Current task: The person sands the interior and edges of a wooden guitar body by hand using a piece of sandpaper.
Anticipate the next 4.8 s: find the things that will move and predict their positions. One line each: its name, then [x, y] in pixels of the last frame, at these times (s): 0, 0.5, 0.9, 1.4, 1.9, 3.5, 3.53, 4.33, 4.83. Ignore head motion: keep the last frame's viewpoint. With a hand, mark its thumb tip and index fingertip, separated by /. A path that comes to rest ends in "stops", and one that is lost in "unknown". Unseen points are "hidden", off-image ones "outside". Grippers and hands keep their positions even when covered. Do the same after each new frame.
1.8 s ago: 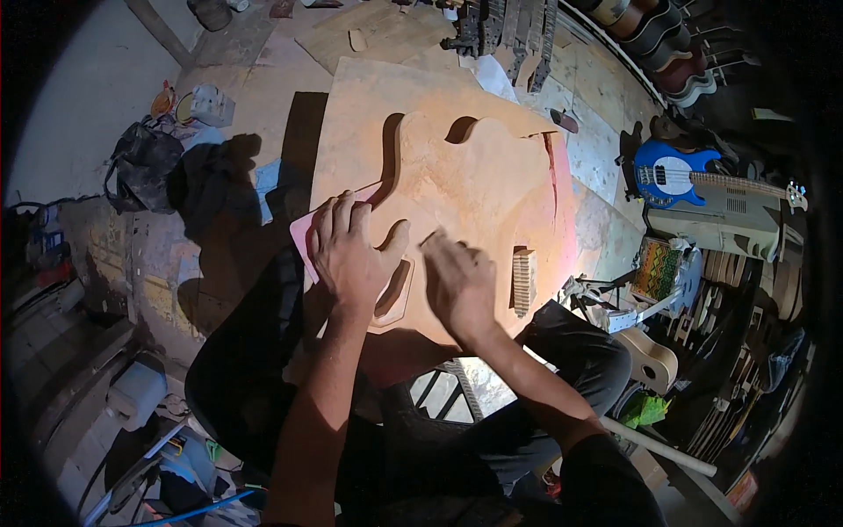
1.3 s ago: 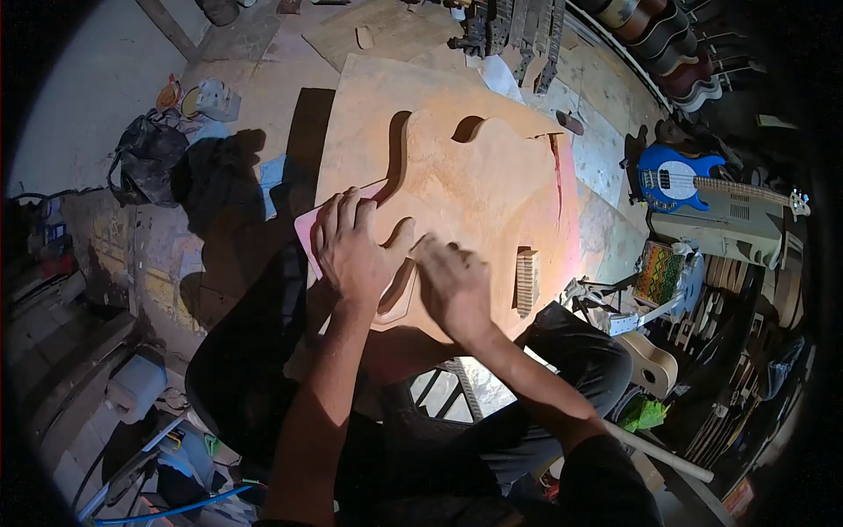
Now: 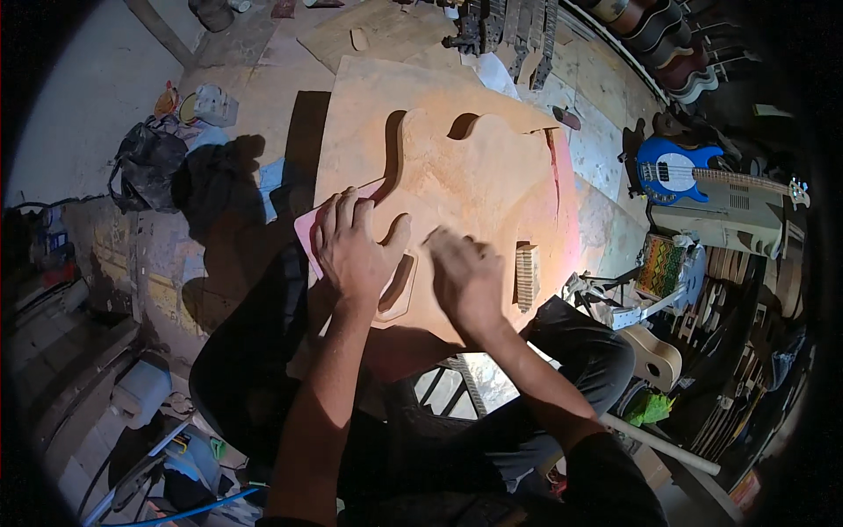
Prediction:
wooden sanding block: [527, 274] [527, 274] [527, 274] [527, 274] [527, 274] [523, 265] [522, 264] [524, 262] [519, 292]
piece of sandpaper: [433, 238] [443, 229] [416, 245] [414, 246] [469, 236] [444, 314] [444, 314] [454, 291] [450, 299]
left hand: [401, 219]/[367, 203] [401, 219]/[367, 204] [400, 219]/[367, 202] [398, 220]/[364, 203] [403, 225]/[383, 190] [457, 275]/[429, 219] [456, 273]/[427, 217] [440, 299]/[434, 282] [447, 307]/[450, 283]
right hand: [442, 265]/[431, 240] [443, 261]/[436, 232] [427, 275]/[414, 252] [430, 269]/[419, 245] [484, 274]/[470, 243] [517, 291]/[512, 274] [517, 291]/[512, 274] [524, 271]/[542, 253] [513, 314]/[527, 274]

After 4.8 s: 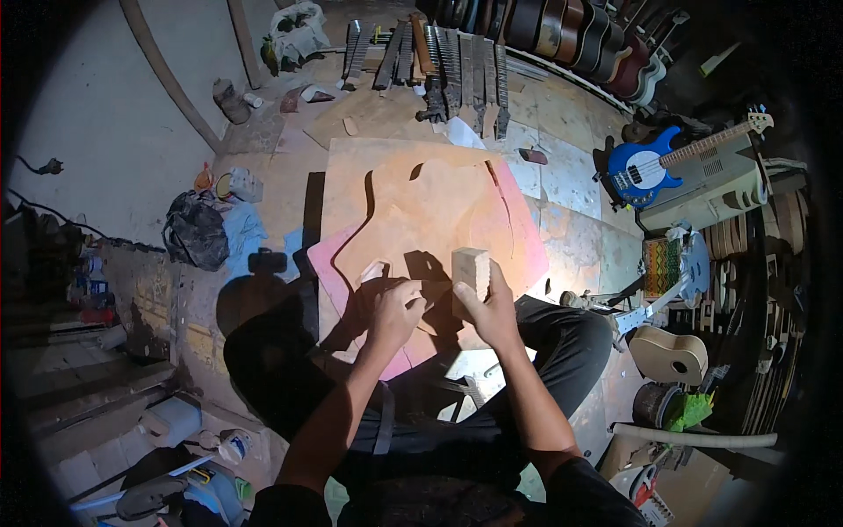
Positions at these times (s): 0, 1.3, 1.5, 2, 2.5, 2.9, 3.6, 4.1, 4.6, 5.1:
wooden sanding block: [470, 273] [428, 308] [422, 309] [430, 305] [425, 292] [420, 281] [412, 289] [406, 255] [404, 209] [401, 249]
piece of sandpaper: [427, 298] [419, 297] [415, 300] [426, 293] [422, 281] [417, 271] [410, 280] [402, 246] [400, 202] [397, 241]
left hand: [421, 298]/[422, 282] [412, 269]/[425, 273] [407, 265]/[417, 274] [365, 242]/[344, 234] [372, 243]/[354, 240] stops
right hand: [463, 285]/[472, 256] [422, 324]/[409, 292] [418, 329]/[407, 287] [430, 307]/[418, 272] [421, 289]/[410, 252] [414, 278]/[405, 244] [406, 284]/[399, 250] [408, 264]/[397, 228] [402, 228]/[392, 195] [403, 251]/[387, 221]

